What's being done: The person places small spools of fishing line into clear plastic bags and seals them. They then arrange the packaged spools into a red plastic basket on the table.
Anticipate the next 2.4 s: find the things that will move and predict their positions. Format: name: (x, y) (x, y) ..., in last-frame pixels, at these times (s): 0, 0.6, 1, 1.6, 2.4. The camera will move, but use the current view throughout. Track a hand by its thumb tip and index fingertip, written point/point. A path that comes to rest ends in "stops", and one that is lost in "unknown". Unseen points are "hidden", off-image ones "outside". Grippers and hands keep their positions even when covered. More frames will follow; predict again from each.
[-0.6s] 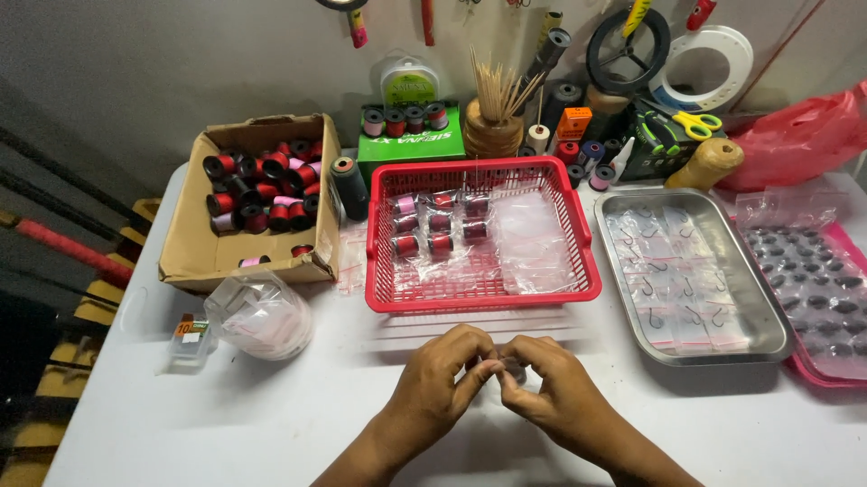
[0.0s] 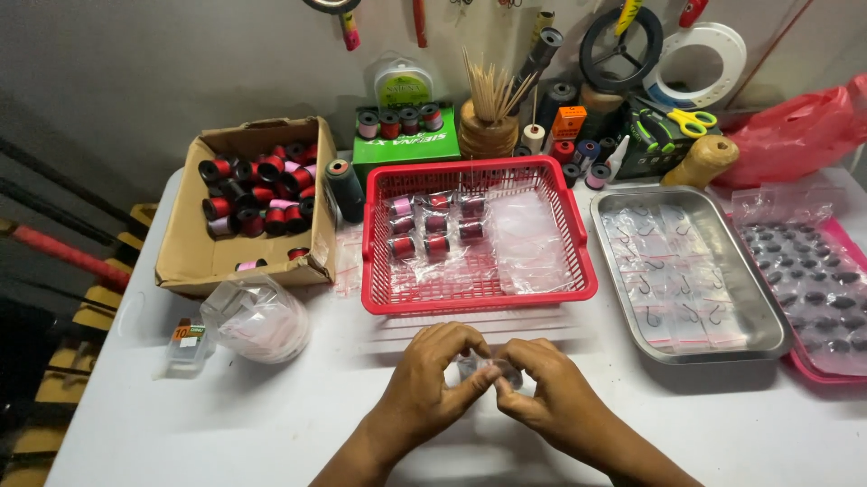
left hand: (499, 371)/(483, 359) (496, 366)/(481, 368) (490, 359)/(476, 364) (494, 362)/(478, 364) (488, 356)/(477, 360)
right hand: (496, 386)/(511, 388) (497, 384)/(497, 385) (496, 388)/(497, 384) (490, 372)/(496, 378) (492, 371)/(490, 372)

